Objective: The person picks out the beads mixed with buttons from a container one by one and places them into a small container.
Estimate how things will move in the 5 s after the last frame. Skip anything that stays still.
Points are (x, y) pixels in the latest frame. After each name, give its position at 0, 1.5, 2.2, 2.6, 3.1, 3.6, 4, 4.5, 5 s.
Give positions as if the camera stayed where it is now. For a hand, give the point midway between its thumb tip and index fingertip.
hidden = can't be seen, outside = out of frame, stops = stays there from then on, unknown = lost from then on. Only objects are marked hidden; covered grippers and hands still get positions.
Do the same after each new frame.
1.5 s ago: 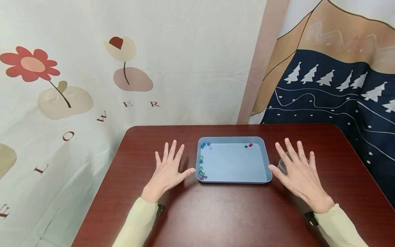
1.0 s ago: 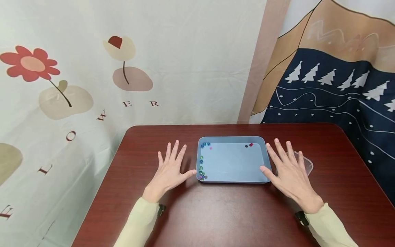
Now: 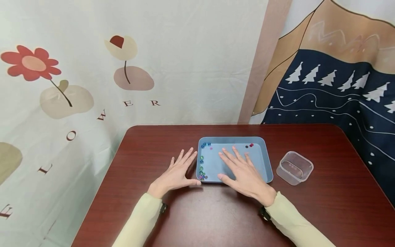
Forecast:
green glass bead: (201, 169) hidden (202, 169) (204, 169) (211, 163) (228, 158) (250, 156) (290, 158) (301, 163)
right hand: (214, 165) (194, 171) (194, 170) (198, 171) (204, 165) (220, 160) (243, 158) (282, 160) (294, 165)

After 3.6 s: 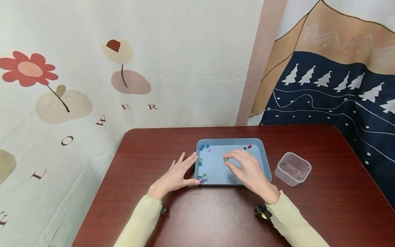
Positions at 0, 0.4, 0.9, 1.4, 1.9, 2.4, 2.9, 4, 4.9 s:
green glass bead: (225, 160) (247, 158) (286, 159) (298, 164) (295, 168) (285, 178) stops
right hand: (218, 162) (241, 160) (280, 162) (292, 166) (291, 167) (290, 168) (273, 167) (200, 175) (194, 178)

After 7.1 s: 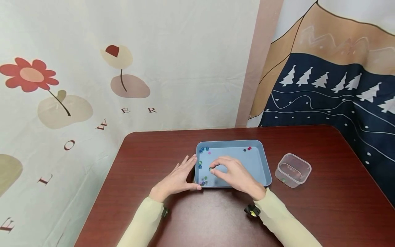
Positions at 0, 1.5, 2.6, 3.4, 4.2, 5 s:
blue-green glass bead: (210, 169) (293, 160) (294, 166) (293, 169) stops
right hand: (205, 171) (290, 163) (289, 168) (282, 168) (228, 172) (196, 177)

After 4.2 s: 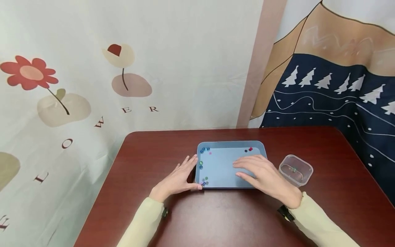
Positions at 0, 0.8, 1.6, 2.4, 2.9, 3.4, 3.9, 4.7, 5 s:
green glass bead: hidden hidden hidden hidden hidden hidden (204, 171) (224, 158) (243, 151)
right hand: (229, 172) (197, 177) (199, 174) (200, 182) (196, 186) (197, 184) (199, 174) (219, 160) (237, 153)

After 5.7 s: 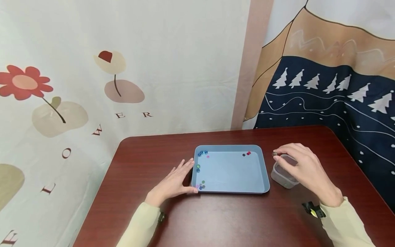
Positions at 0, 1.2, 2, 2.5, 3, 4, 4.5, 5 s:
green glass bead: (275, 154) (289, 170) (292, 173) stops
right hand: (270, 157) (288, 170) (247, 155) (216, 148) (204, 149) (199, 155) (200, 155) (201, 158)

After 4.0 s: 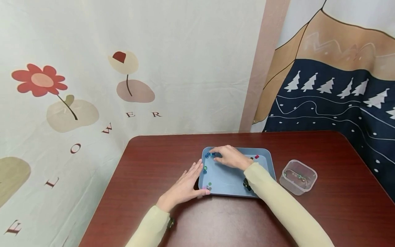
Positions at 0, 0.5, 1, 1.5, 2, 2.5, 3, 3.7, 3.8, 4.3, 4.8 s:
blue glass bead: (213, 155) (214, 156) (214, 158) (215, 159) (215, 160) (216, 151) (222, 148) (243, 156) (246, 156) (279, 161) (298, 168)
right hand: (206, 156) (207, 157) (208, 160) (209, 161) (209, 161) (209, 152) (217, 149) (236, 158) (241, 158) (274, 164) (294, 170)

